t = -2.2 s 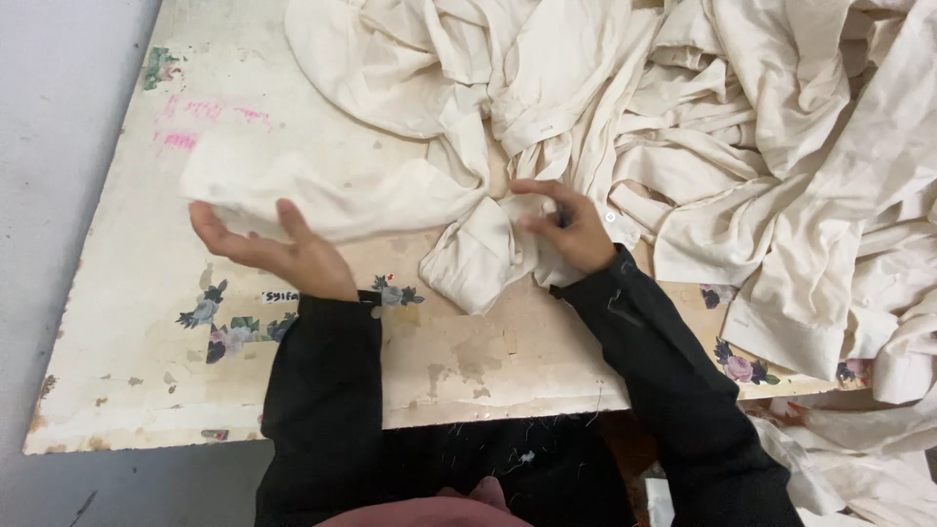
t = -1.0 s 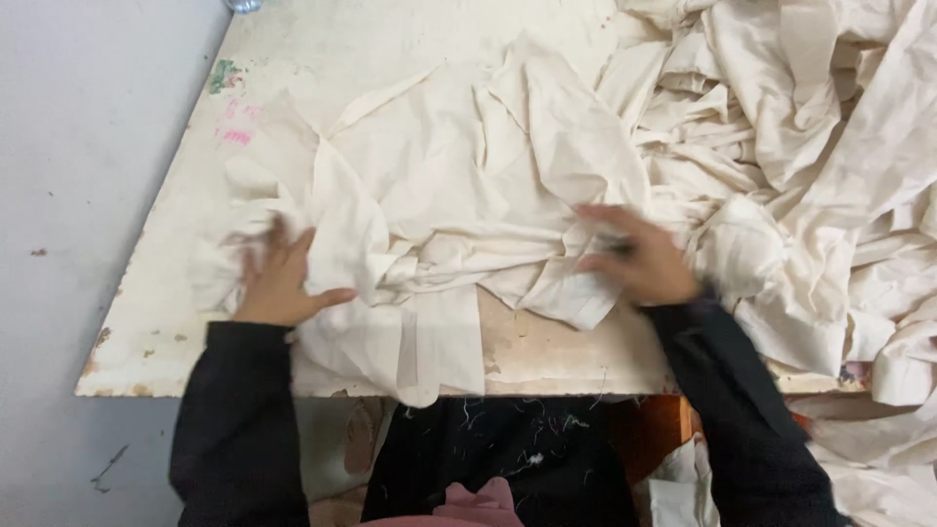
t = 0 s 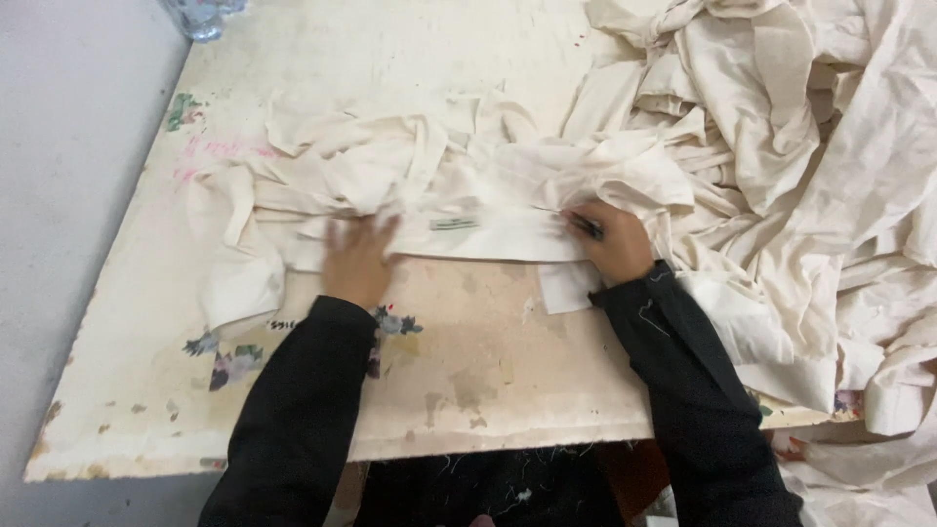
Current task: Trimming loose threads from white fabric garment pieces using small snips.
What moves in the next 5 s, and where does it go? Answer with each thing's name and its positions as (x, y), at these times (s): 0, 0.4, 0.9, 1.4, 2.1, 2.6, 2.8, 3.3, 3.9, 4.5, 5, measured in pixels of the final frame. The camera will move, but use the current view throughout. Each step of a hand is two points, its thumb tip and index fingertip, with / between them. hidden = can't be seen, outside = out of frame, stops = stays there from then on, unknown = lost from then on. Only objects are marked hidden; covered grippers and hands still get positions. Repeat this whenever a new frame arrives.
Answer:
small black thread snips: (587, 225) (573, 230) (551, 292) (540, 287) (550, 262) (564, 275) (563, 274) (526, 274) (513, 274) (515, 276) (546, 265)
left hand: (405, 252)/(398, 214) (378, 239)/(386, 200) (463, 247)/(460, 228) (489, 274)/(477, 244) (485, 283)/(472, 250) (501, 286)/(446, 223) (487, 275)/(481, 287) stops
right hand: (562, 224)/(566, 211) (536, 221)/(542, 219) (515, 283)/(514, 282) (513, 268)/(507, 259) (509, 290)/(533, 227) (532, 269)/(533, 290) (529, 269)/(536, 289) (512, 275)/(520, 256) (512, 275)/(505, 260) (508, 276)/(504, 264) (523, 268)/(529, 246)

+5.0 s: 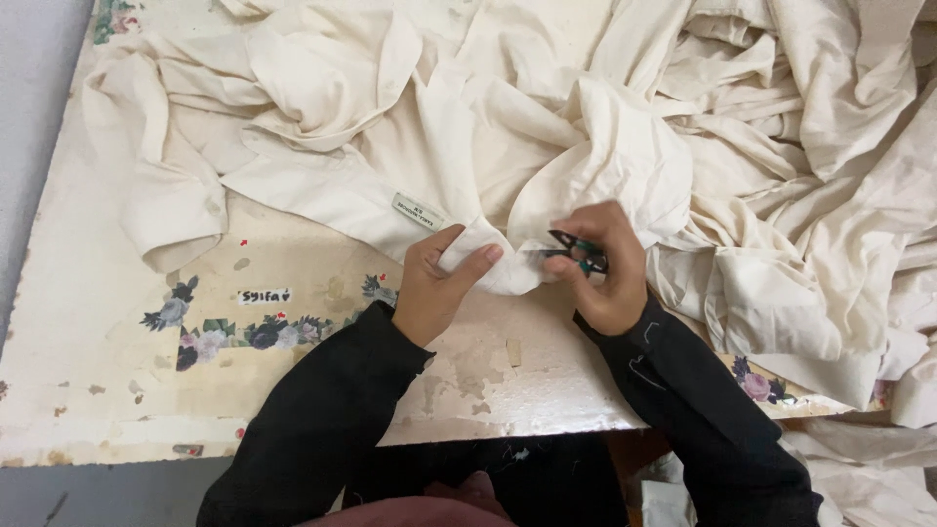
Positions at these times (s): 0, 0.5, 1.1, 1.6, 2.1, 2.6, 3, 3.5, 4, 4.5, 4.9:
cream collared shirt: (427, 135) (407, 136) (405, 153) (399, 156) (407, 152) (414, 145) (414, 146) (398, 147) (405, 150) stops
small black thread snips: (577, 252) (692, 163) (535, 252) (593, 262) (537, 245) (520, 247) (561, 250) (524, 306) (547, 284) (551, 230) (534, 238)
left hand: (503, 249)/(491, 264) (420, 189)/(425, 199) (475, 247)/(479, 240) (463, 255)/(461, 247) (467, 262)/(462, 267) (475, 266)/(470, 268) (472, 268)/(470, 266) (475, 213)/(458, 229) (477, 219)/(468, 227) (480, 243)/(478, 240) (482, 248)/(484, 245)
right hand: (549, 254)/(556, 226) (661, 147)/(661, 155) (502, 242)/(491, 225) (552, 245)/(558, 263) (534, 250)/(537, 233) (522, 252)/(524, 240) (523, 267)/(543, 225) (484, 281)/(482, 267) (496, 266)/(504, 270) (532, 239)/(543, 209) (527, 243)/(527, 223)

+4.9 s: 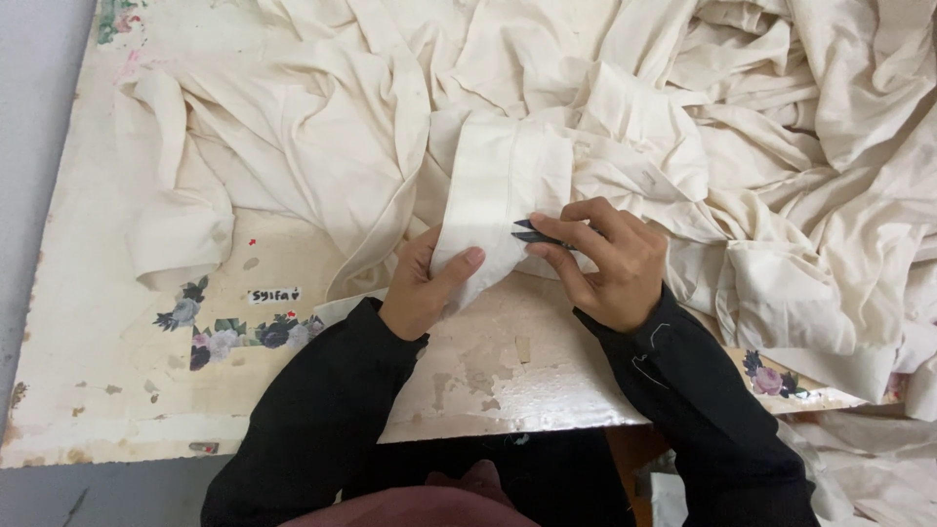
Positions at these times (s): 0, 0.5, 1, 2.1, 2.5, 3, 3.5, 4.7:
cream collared shirt: (417, 143) (419, 141) (413, 145) (409, 150) (408, 148) (402, 147) (429, 139) (374, 121)
small black thread snips: (542, 233) (557, 236) (539, 317) (501, 270) (492, 272) (573, 212) (716, 55) (593, 163)
left hand: (489, 244)/(491, 241) (491, 244)/(494, 243) (469, 219)/(481, 206) (442, 215)/(456, 192) (448, 215)/(458, 194) (521, 225)/(528, 199) (442, 105)/(448, 105) (550, 143)/(531, 126)
right hand: (534, 238)/(535, 218) (535, 235)/(540, 223) (479, 311)/(478, 284) (499, 276)/(498, 260) (494, 279)/(495, 262) (515, 216)/(525, 111) (649, 46)/(654, 53) (521, 134)/(537, 107)

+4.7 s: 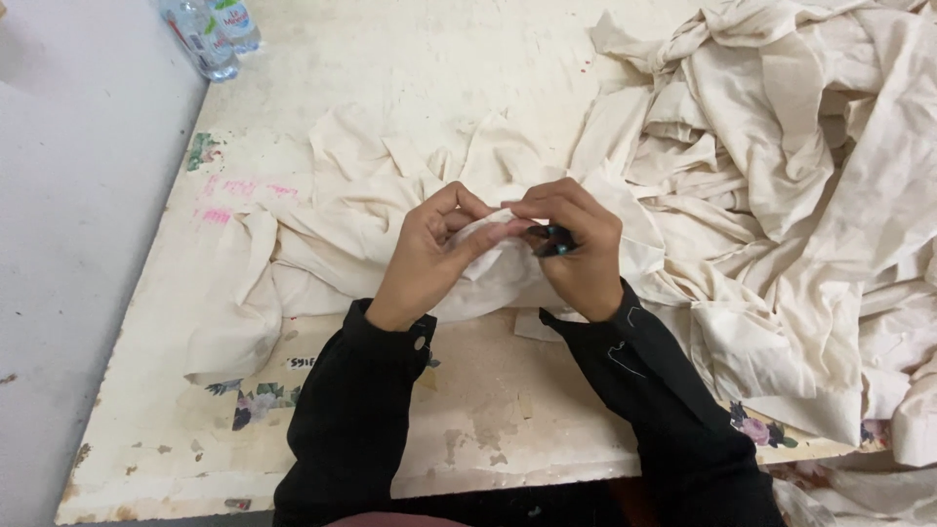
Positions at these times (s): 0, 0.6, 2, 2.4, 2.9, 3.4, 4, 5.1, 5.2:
cream collared shirt: (403, 220) (390, 226) (390, 228) (384, 223) (376, 229) (380, 228) (389, 228) (378, 236) (389, 231)
small black thread snips: (553, 240) (557, 242) (561, 233) (629, 216) (566, 215) (543, 214) (630, 186) (541, 247) (526, 257)
left hand: (520, 228)/(508, 218) (490, 218)/(481, 222) (509, 233)/(498, 221) (495, 222)/(490, 204) (484, 210)/(479, 197) (497, 215)/(491, 201) (498, 219)/(495, 211) (467, 196)/(473, 218) (473, 208)/(478, 211)
right hand: (502, 223)/(511, 206) (510, 212)/(513, 211) (508, 213)/(517, 214) (568, 197)/(582, 211) (529, 202)/(543, 191) (508, 212)/(529, 198) (584, 190)/(580, 185) (553, 215)/(538, 228) (538, 231)/(534, 243)

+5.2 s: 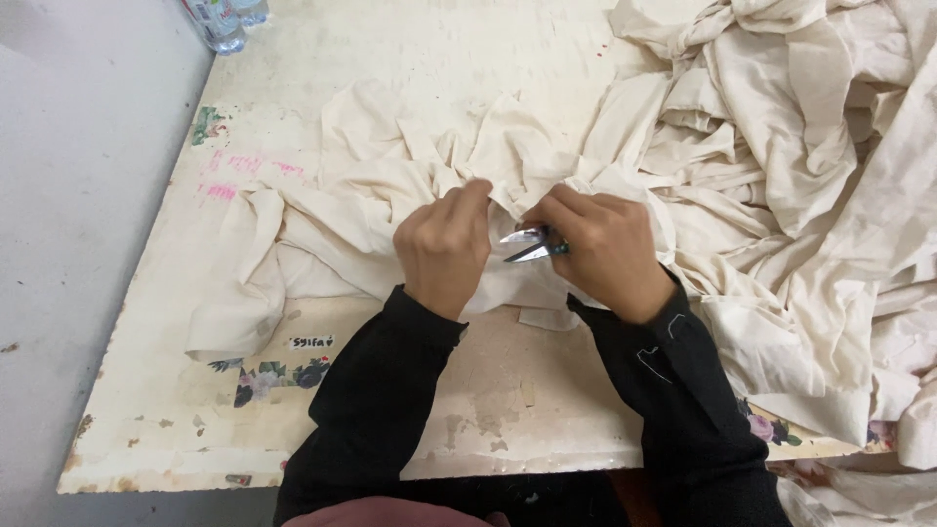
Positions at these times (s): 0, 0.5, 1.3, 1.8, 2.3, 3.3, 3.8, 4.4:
cream collared shirt: (392, 212) (407, 214) (367, 212) (370, 213) (393, 215) (375, 216) stops
small black thread snips: (533, 244) (549, 223) (557, 203) (516, 218) (528, 251) (538, 267) (569, 228) (512, 228)
left hand: (480, 191)/(485, 195) (505, 187)/(483, 173) (462, 174)/(439, 150) (471, 181)/(452, 159) (493, 191)/(485, 178) (477, 189)/(453, 178) (467, 181)/(444, 170) (464, 185)/(443, 174)
right hand: (546, 218)/(541, 229) (507, 212)/(509, 209) (524, 213)/(546, 178) (519, 221)/(525, 210) (503, 221)/(507, 211) (490, 240)/(488, 223) (510, 232)/(531, 202) (493, 227)/(501, 214)

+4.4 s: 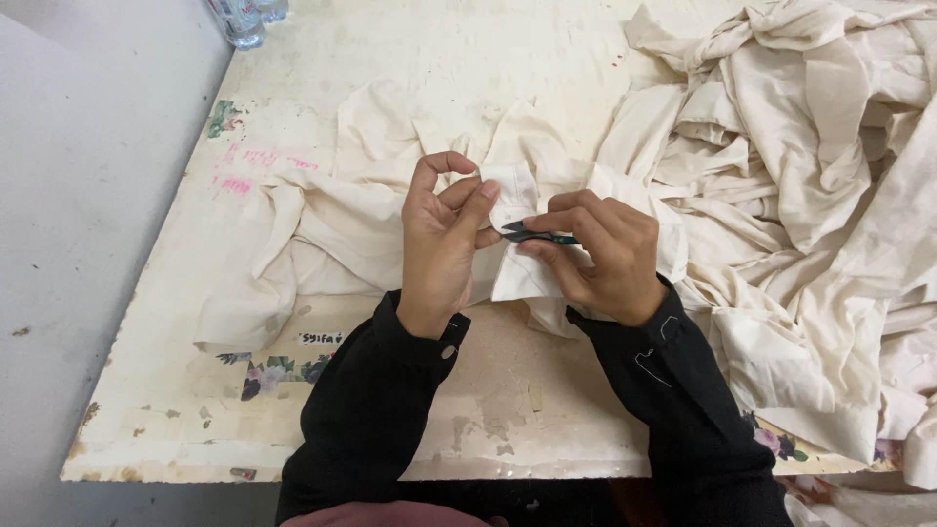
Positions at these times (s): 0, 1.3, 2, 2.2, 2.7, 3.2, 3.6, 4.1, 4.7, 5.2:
cream collared shirt: (389, 217) (400, 210) (420, 225) (431, 222) (438, 232) (440, 230) (443, 224) (450, 214) (464, 222) (449, 217)
small black thread snips: (536, 233) (561, 219) (514, 246) (522, 264) (560, 308) (586, 326) (596, 319) (558, 324) (561, 313) (599, 293)
left hand: (487, 189)/(465, 177) (505, 190)/(474, 164) (493, 256)/(487, 238) (457, 248)/(448, 219) (427, 261)/(410, 215) (412, 236)/(397, 207) (459, 285)/(492, 246) (499, 269)/(484, 270) (538, 309)/(534, 287) (524, 301)/(517, 266)
right hand: (517, 231)/(525, 219) (506, 212)/(524, 214) (475, 241)/(482, 230) (478, 263)/(475, 229) (533, 293)/(544, 279) (570, 291)/(568, 289) (578, 284)/(573, 283) (522, 322)/(531, 299) (547, 278)/(552, 285) (559, 267)/(576, 243)

